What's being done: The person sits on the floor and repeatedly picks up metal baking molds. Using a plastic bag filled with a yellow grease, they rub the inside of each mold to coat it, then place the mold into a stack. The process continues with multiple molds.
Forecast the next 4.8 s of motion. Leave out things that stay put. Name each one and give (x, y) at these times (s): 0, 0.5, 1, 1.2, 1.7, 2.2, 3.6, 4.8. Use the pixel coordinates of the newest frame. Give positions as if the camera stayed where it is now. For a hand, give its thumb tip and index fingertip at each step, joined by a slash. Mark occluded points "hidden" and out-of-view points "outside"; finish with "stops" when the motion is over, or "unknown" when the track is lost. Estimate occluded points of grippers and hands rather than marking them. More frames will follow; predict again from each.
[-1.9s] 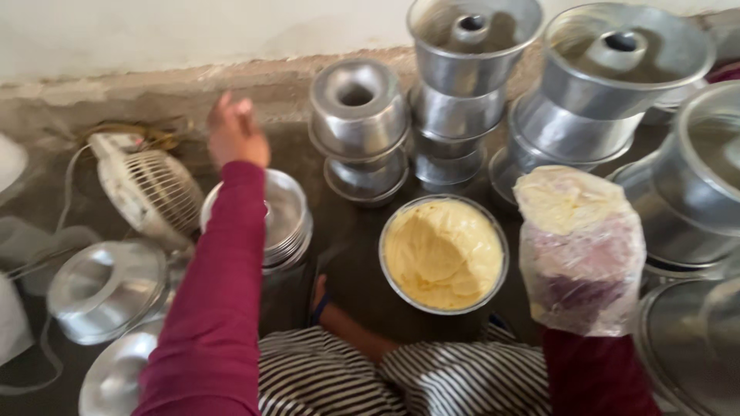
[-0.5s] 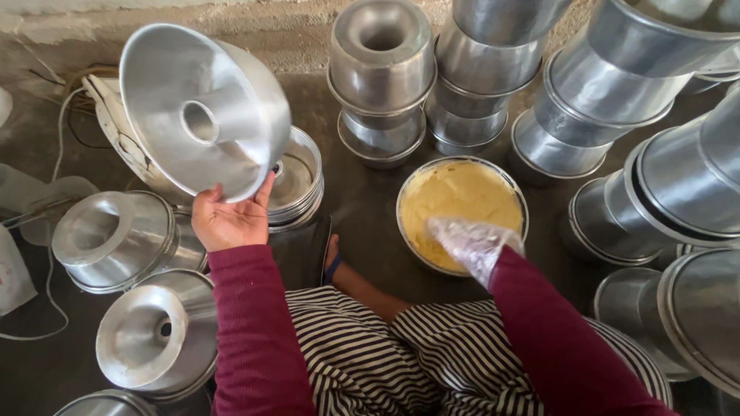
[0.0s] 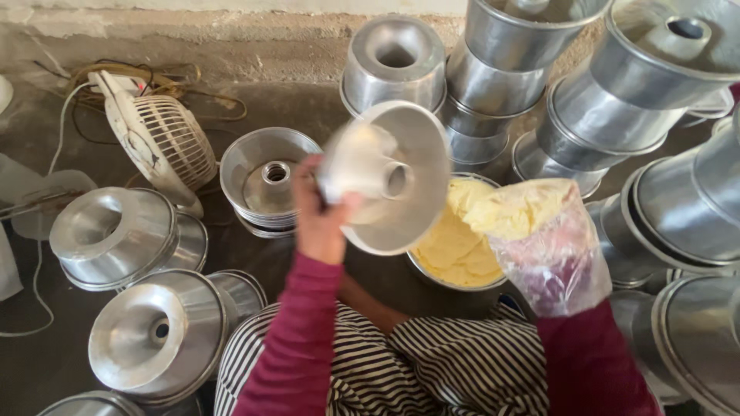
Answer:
aluminum ring cake mold: (385, 177) (429, 209) (438, 219) (416, 213) (430, 208) (415, 210) (421, 209) (404, 234)
left hand: (350, 195)/(322, 158) (422, 218)/(424, 208) (422, 234)/(426, 214) (405, 214)/(414, 207) (410, 228)/(412, 211) (407, 225)/(407, 211) (401, 221)/(404, 213) (368, 208)/(388, 219)
right hand: (528, 214)/(520, 182) (448, 273)/(446, 219) (449, 264)/(452, 207) (432, 279)/(426, 225) (451, 266)/(453, 214) (435, 277)/(431, 226) (437, 264)/(429, 218) (440, 250)/(427, 211)

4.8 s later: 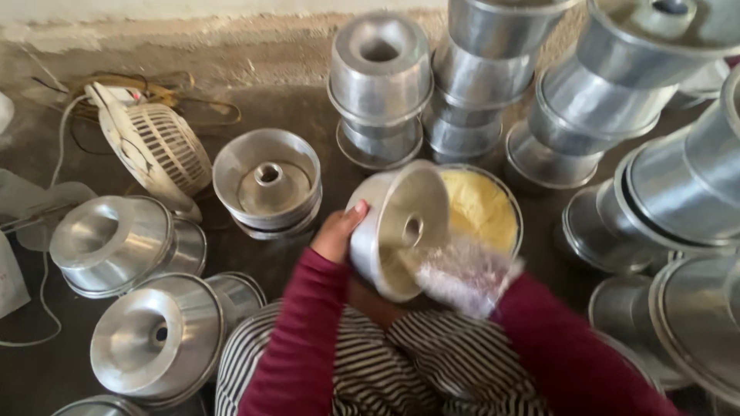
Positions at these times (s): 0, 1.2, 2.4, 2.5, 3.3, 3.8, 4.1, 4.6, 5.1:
aluminum ring cake mold: (399, 229) (380, 210) (427, 247) (455, 245) (423, 248) (382, 208) (385, 248) (366, 202) outside
left hand: (361, 205)/(382, 215) (354, 192)/(362, 193) (420, 230)/(429, 228) (433, 256)/(431, 236) (421, 238)/(418, 223) (349, 207)/(357, 196) (357, 214)/(372, 217) (341, 202)/(336, 184) (245, 6)/outside
right hand: (429, 242)/(415, 204) (478, 220)/(460, 196) (444, 227)/(421, 216) (449, 218)/(425, 206) (444, 220)/(420, 218) (454, 215)/(434, 200) (428, 228)/(405, 219) (397, 253)/(382, 232) (526, 183)/(542, 155)

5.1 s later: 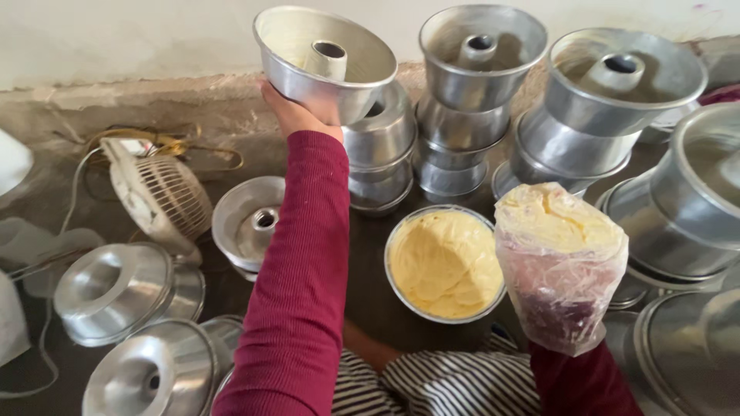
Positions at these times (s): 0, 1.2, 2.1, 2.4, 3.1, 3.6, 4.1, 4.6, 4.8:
aluminum ring cake mold: (326, 64) (355, 76) (352, 90) stops
aluminum ring cake mold: (257, 221) (257, 221) (257, 221) (257, 221) (257, 221) (258, 231) (216, 187) (292, 204) (331, 220)
left hand: (246, 76)/(276, 56) (305, 94)/(282, 79) unknown
right hand: (504, 226)/(516, 201) (507, 222)/(515, 192) (495, 213)/(505, 186) (505, 219)/(519, 188) (496, 231)/(507, 199) (492, 231)/(500, 207) (476, 231)/(473, 213) (452, 244)/(440, 238) (463, 238)/(439, 218)

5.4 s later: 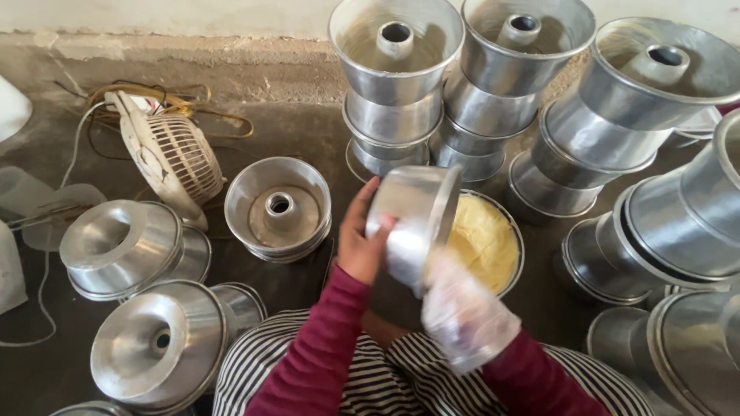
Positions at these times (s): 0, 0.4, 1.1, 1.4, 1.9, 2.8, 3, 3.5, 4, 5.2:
aluminum ring cake mold: (414, 228) (357, 204) (362, 215) (406, 246) (395, 237) (407, 225) (392, 228) (405, 218) (400, 225) (382, 247)
left hand: (399, 226)/(383, 190) (338, 217)/(342, 212) (365, 217)/(363, 208) (392, 235)/(393, 228) (369, 229)/(385, 224) (390, 253)/(391, 231) (380, 237)/(384, 233) (394, 248)/(390, 230) (395, 246)/(395, 224) (335, 217)/(355, 216)
right hand: (416, 288)/(407, 248) (463, 221)/(460, 199) (445, 244)/(439, 230) unknown

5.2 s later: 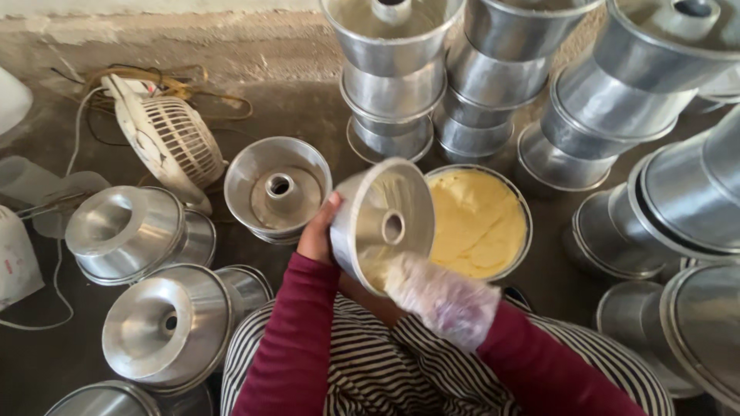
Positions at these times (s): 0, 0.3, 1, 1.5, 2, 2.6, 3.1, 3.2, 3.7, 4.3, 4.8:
aluminum ring cake mold: (383, 225) (428, 250) (453, 237) (424, 234) (426, 252) (399, 218) (373, 216) (352, 199) (346, 201) (378, 213) (395, 216)
metal tub of yellow grease: (473, 223) (473, 223) (473, 223) (473, 223) (473, 223) (473, 223) (473, 223) (473, 223) (465, 223) (495, 225) (505, 226)
left hand: (336, 196)/(357, 195) (416, 238)/(413, 231) (434, 271)/(433, 233) (399, 225)/(424, 221) (402, 225)/(413, 230) (345, 211)/(364, 207) (348, 210)/(350, 204) (323, 196)/(331, 194) (314, 189)/(324, 192) (363, 190)/(369, 204) (347, 199)/(368, 209)
right hand: (393, 281)/(379, 261) (420, 239)/(403, 224) (433, 222)/(418, 202) (421, 231)/(407, 212) (417, 243)/(403, 224) (411, 270)/(398, 249) (393, 271)/(380, 251) (420, 253)/(410, 233) (481, 207)/(482, 193) (523, 214)/(527, 201) (539, 209)/(559, 189)

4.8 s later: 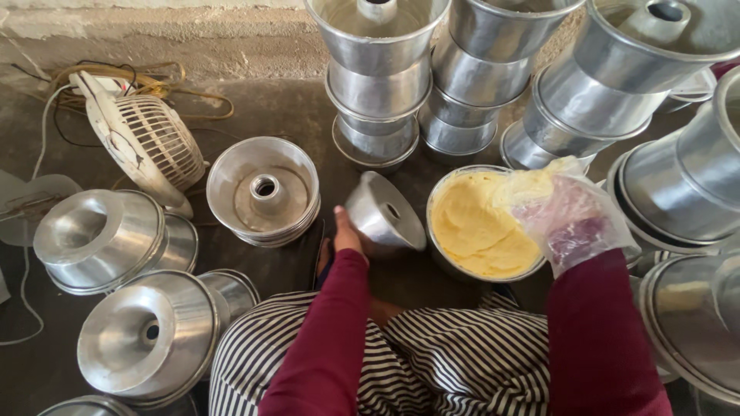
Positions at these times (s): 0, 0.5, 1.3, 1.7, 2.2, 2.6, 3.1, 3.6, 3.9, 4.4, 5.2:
aluminum ring cake mold: (264, 187) (264, 187) (264, 187) (257, 184) (323, 164) (436, 203) (409, 220) (410, 216) (405, 210) (391, 211) (341, 191)
left hand: (333, 199)/(354, 209) (320, 222)/(342, 227) (222, 202)/(213, 199) (213, 197)/(203, 198) (282, 200)/(275, 178) (397, 209)/(365, 178) (395, 224)/(380, 180) (391, 228)/(385, 195) (391, 239)/(394, 210) (373, 226)/(383, 202) (295, 194)/(318, 175)
right hand: (521, 206)/(540, 187) (529, 196)/(544, 171) (529, 196)/(563, 178) (530, 199)/(543, 174) (532, 185)/(542, 158) (434, 238)/(426, 204) (411, 264)/(399, 233) (413, 267)/(404, 233) (427, 255)/(426, 219) (413, 277)/(400, 241) (477, 206)/(491, 160)

